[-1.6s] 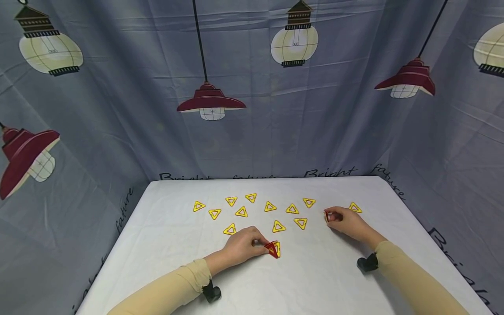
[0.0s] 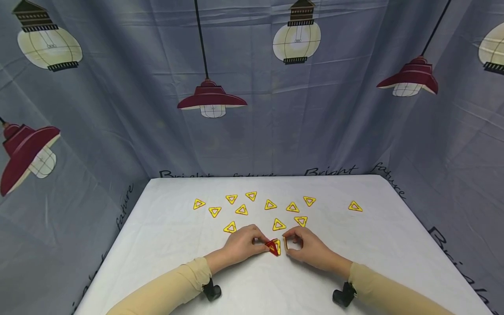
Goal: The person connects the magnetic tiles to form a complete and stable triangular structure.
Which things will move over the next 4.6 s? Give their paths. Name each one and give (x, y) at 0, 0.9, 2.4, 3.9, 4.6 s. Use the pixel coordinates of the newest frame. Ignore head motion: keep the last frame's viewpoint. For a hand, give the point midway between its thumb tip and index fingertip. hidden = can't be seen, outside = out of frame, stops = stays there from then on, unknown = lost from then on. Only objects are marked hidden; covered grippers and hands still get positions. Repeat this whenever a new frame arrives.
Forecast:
red and yellow magnetic tile pyramid: (273, 247) (273, 246) (273, 247) (255, 220) (255, 220)
left hand: (273, 247) (274, 247) (273, 248) (253, 219) (244, 218)
right hand: (290, 245) (282, 248) (283, 248) (270, 220) (294, 214)

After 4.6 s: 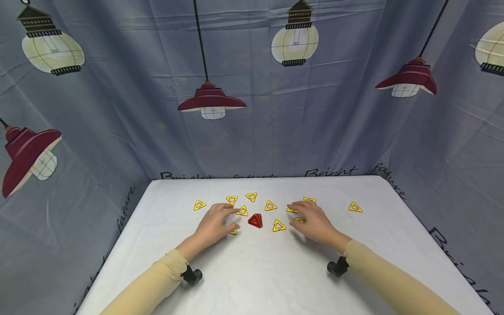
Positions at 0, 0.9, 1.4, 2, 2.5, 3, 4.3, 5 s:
yellow and red triangular magnetic tile: (233, 232) (231, 229) (235, 240) (266, 256) stops
left hand: (244, 219) (237, 229) (241, 241) (272, 256) stops
right hand: (293, 215) (317, 225) (319, 226) (321, 225) (361, 208) (363, 206) (360, 206) (356, 206)

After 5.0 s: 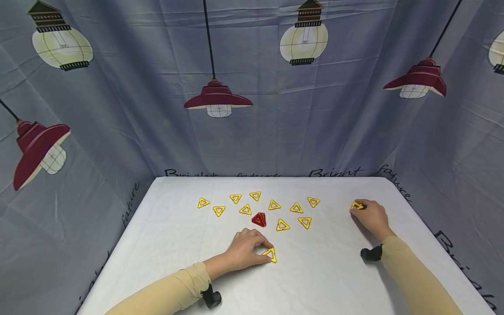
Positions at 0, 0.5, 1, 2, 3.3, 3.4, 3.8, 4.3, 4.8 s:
yellow and red triangular magnetic tile: (357, 206) (353, 205) (349, 204) (313, 223) (276, 251) stops
left hand: (277, 255) (277, 255) (277, 255) (277, 254) (277, 253) (277, 253) (277, 254) (262, 237) (225, 209)
right hand: (361, 207) (357, 206) (354, 206) (315, 223) (280, 253) stops

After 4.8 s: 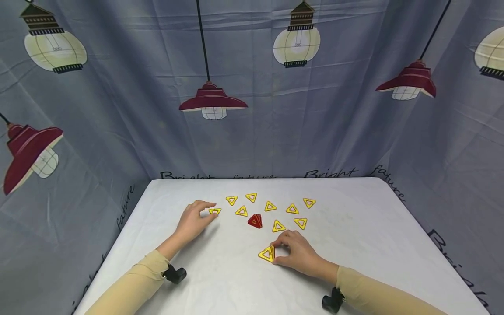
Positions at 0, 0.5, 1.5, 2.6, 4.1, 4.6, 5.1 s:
yellow and red triangular magnetic tile: (199, 204) (199, 204) (200, 204) (215, 237) (243, 245) (241, 242) (241, 247)
left hand: (221, 210) (201, 202) (201, 204) (218, 236) (248, 246) (245, 244) (248, 250)

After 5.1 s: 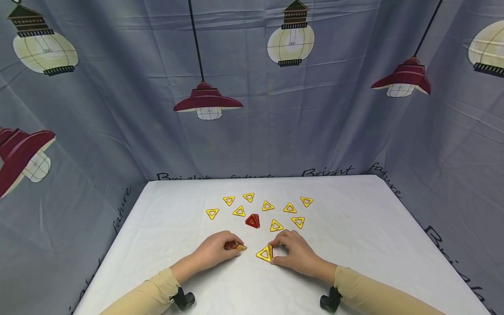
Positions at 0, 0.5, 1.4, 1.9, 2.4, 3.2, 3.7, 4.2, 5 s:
yellow and red triangular magnetic tile: (239, 248) (240, 245) (241, 250) (245, 248) (255, 245) (261, 247) stops
left hand: (246, 251) (247, 249) (248, 254) (252, 250) (261, 247) (267, 249) stops

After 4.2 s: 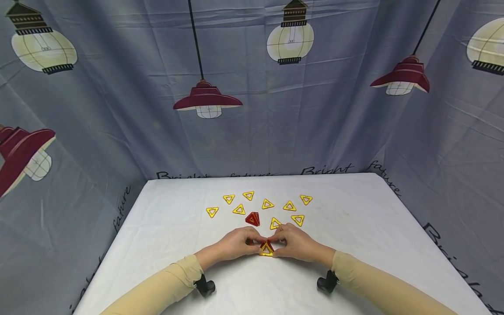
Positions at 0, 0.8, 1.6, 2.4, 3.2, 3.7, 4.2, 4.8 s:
yellow and red triangular magnetic tile: (212, 212) (212, 212) (212, 212) (212, 212) (212, 212) (213, 211) (213, 212) (224, 228)
left hand: (269, 247) (270, 247) (269, 248) (265, 248) (260, 237) (222, 213) (219, 220) (229, 238)

